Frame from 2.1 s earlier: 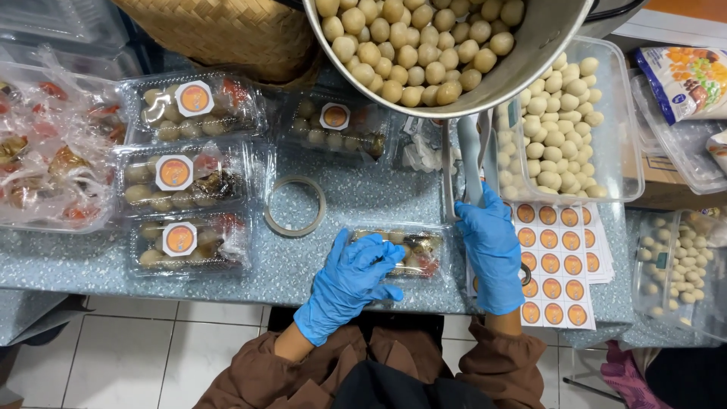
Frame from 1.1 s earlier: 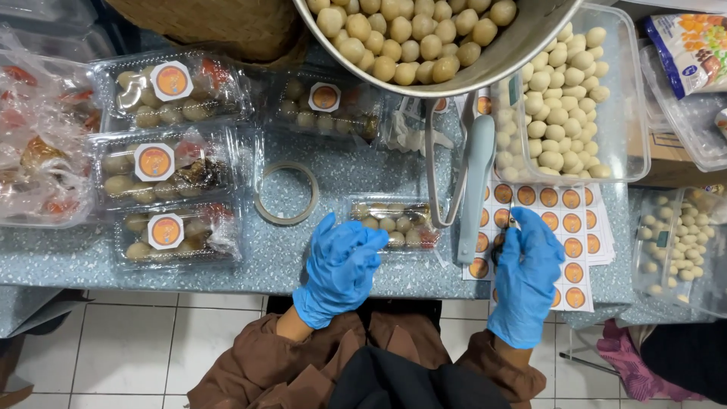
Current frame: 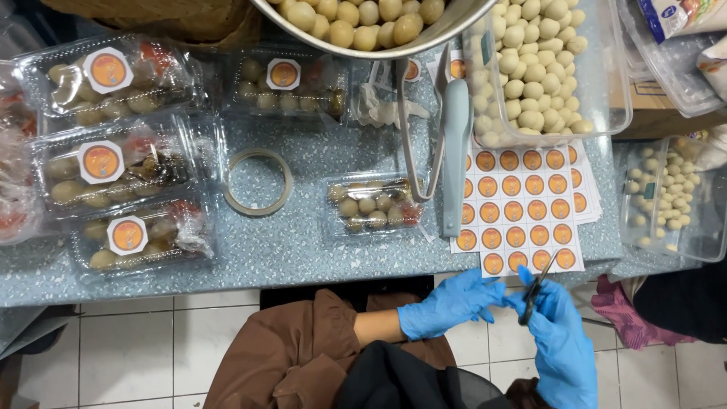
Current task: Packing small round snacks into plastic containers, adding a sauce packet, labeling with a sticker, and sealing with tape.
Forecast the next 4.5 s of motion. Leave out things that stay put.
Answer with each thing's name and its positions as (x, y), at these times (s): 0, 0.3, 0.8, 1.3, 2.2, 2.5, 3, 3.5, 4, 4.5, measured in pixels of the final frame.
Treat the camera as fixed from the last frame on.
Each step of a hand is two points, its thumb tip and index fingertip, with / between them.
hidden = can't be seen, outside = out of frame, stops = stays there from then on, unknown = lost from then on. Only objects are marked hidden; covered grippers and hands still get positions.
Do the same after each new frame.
black-handled scissors: (534, 289) (517, 313) (502, 297) stops
left hand: (504, 287)/(507, 283) (492, 270)/(500, 278) (481, 283)/(489, 280) (484, 272)/(484, 290) (479, 279)/(489, 275) (481, 276)/(489, 275) (479, 283)/(486, 274) (481, 282)/(486, 280) stops
right hand: (520, 305)/(524, 280) (519, 333)/(502, 311) (512, 314)/(499, 296) (507, 312)/(497, 312) (513, 320)/(494, 299) (516, 331)/(496, 292) (512, 321)/(501, 301) (510, 319)/(498, 297) (506, 314)/(489, 300) (506, 311)/(488, 301)

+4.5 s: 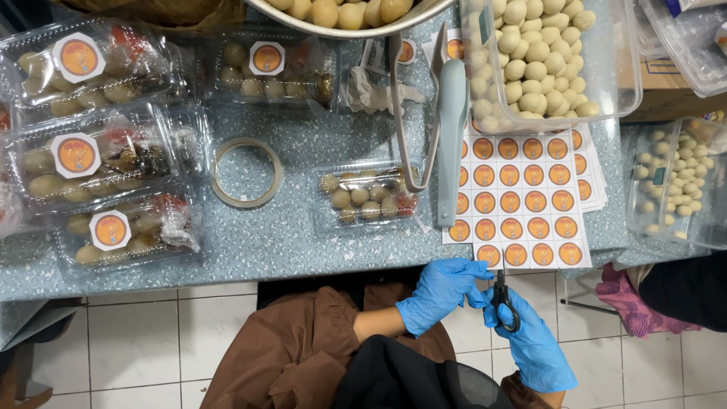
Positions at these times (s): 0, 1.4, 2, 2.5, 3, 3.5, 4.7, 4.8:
black-handled scissors: (501, 289) (548, 305) (517, 266) stops
sheet of orange stickers: (525, 201) (518, 219) stops
left hand: (475, 277)/(490, 270) (480, 263)/(483, 280) (479, 263)/(483, 278) (479, 264)/(479, 289) (479, 265)/(479, 288) (479, 264)/(480, 283) (479, 264)/(479, 290) (479, 264)/(479, 291)
right hand: (504, 303)/(486, 292) (543, 341)/(536, 311) (585, 277)/(531, 278) (568, 275)/(529, 280) (568, 275)/(536, 283) (580, 274)/(538, 284) (531, 276)/(531, 287) (534, 280)/(536, 287)

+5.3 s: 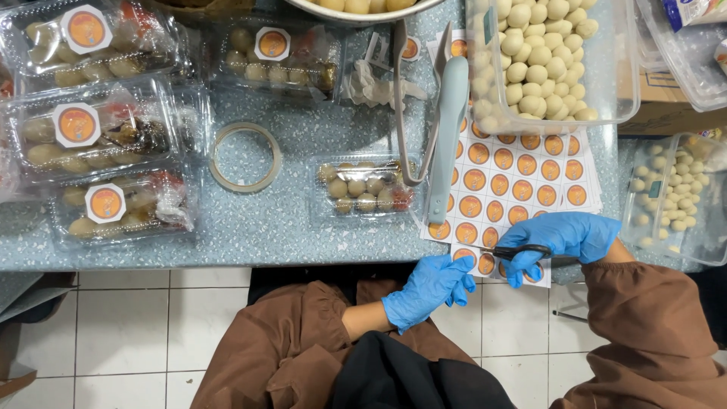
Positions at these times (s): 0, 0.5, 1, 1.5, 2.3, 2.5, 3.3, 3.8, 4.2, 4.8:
black-handled scissors: (503, 252) (501, 250) (501, 250) (501, 251) (497, 252) (518, 257) (516, 183) (516, 183) (519, 181) (516, 186)
single orange sticker: (463, 259) (464, 259) (466, 259) (465, 259) (466, 260) (470, 324) (335, 227) (359, 239) (345, 230) (327, 221)
left hand: (471, 257)/(470, 284) (472, 258)/(470, 286) (464, 252)/(466, 285) (463, 252)/(465, 288) (464, 252)/(462, 285) (472, 323)/(458, 334) (346, 227)/(339, 220) (356, 234)/(353, 236) (352, 236)/(345, 225) (338, 226)/(326, 213)
right hand: (547, 268)/(516, 285) (512, 269)/(514, 279) (526, 271)/(511, 283) (508, 273)/(509, 278) (506, 264)/(506, 276) (507, 257)/(503, 276) (475, 212)/(473, 202) (374, 226)/(368, 212) (523, 202)/(532, 185) (512, 200)/(522, 205)

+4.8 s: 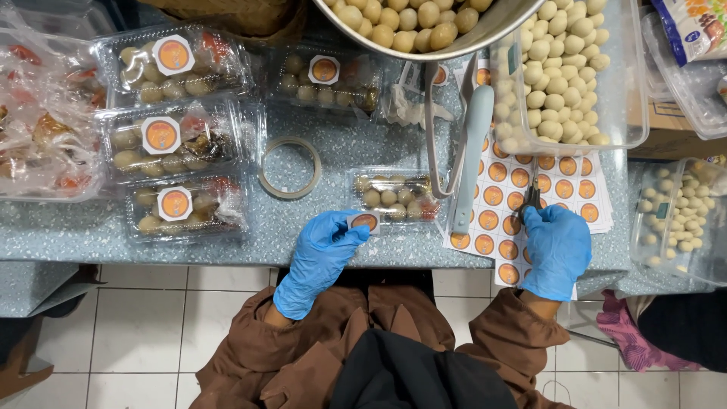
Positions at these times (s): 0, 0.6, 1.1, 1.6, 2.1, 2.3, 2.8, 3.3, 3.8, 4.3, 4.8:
black-handled scissors: (533, 199) (555, 204) (427, 260) (413, 262) (407, 254) (409, 254) (417, 254) (424, 276) (424, 284) (424, 286) (431, 280)
single orange sticker: (363, 223) (374, 224) (392, 231) (390, 228) (395, 230) (395, 230) (385, 226) (388, 261) (390, 269) (390, 270) (396, 262)
left hand: (374, 228)/(362, 216) (376, 229)/(371, 215) (380, 230)/(383, 223) (382, 225)/(378, 233) (387, 229)/(381, 231) (386, 227)/(382, 228) (390, 231)/(390, 218) (394, 271)/(373, 274) (404, 283)/(374, 279) (405, 284)/(384, 284) (409, 276)/(396, 267)
right hand: (528, 212)/(537, 217) (536, 220)/(544, 227) (443, 258)/(426, 251) (404, 284)/(401, 270) (405, 280)/(394, 259) (403, 281)/(395, 252) (408, 278)/(404, 268) (416, 310)/(420, 294) (433, 316)/(444, 299) (435, 318)/(446, 300) (428, 304)/(426, 294)

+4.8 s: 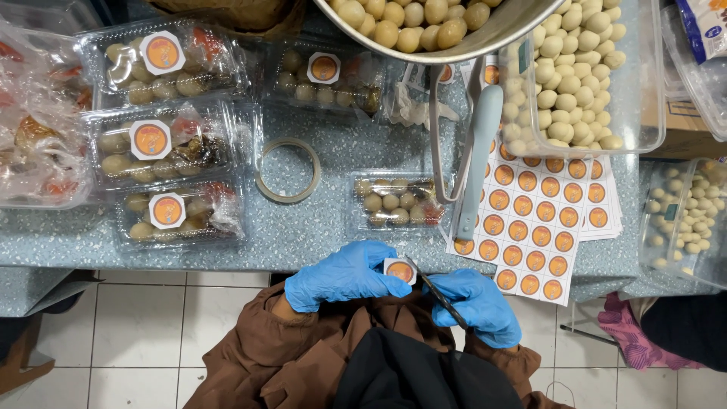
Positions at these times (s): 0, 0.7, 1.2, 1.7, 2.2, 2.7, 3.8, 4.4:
black-handled scissors: (436, 293) (425, 284) (428, 278) (426, 277) (430, 275) (428, 277) (429, 281) (431, 282)
single orange sticker: (400, 272) (392, 234) (398, 252) (399, 252) (402, 247) (389, 243) (401, 256) (404, 257)
left hand: (413, 288)/(399, 276) (387, 229)/(380, 235) (394, 248)/(385, 231) (399, 251)/(380, 215) (410, 278)/(392, 218) (398, 242)/(390, 235) (408, 245)/(402, 241) (413, 249)/(406, 244)
right hand: (433, 318)/(430, 305) (418, 309)/(430, 301) (415, 307)/(420, 294) (416, 307)/(419, 296) (421, 303)/(420, 293) (416, 303)/(423, 297) (422, 313)/(419, 296) (425, 312)/(420, 296)

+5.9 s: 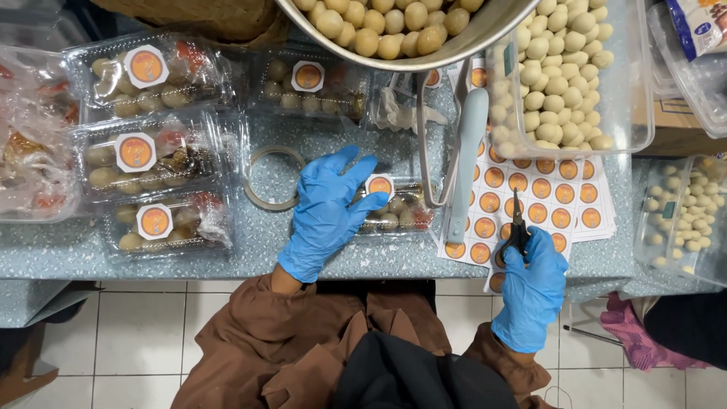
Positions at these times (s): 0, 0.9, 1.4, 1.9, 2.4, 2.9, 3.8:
black-handled scissors: (518, 227) (527, 216) (507, 206) (513, 206) stops
single orange sticker: (379, 187) (388, 209) stops
roll of clear tape: (275, 177) (275, 177) (277, 181) (312, 205) (306, 205) (300, 176) (300, 178)
left hand: (386, 199)/(374, 160) (330, 195)/(325, 170) (305, 206)/(302, 189) (333, 240)/(342, 214) (335, 228)/(325, 200) (332, 195)/(312, 176) (331, 204)/(315, 175)
right hand: (508, 246)/(528, 231) (507, 228)/(527, 224) (517, 231)/(528, 215) (504, 244)/(510, 254) (455, 242)/(462, 236) (394, 204)/(398, 203) (427, 227)/(439, 254)

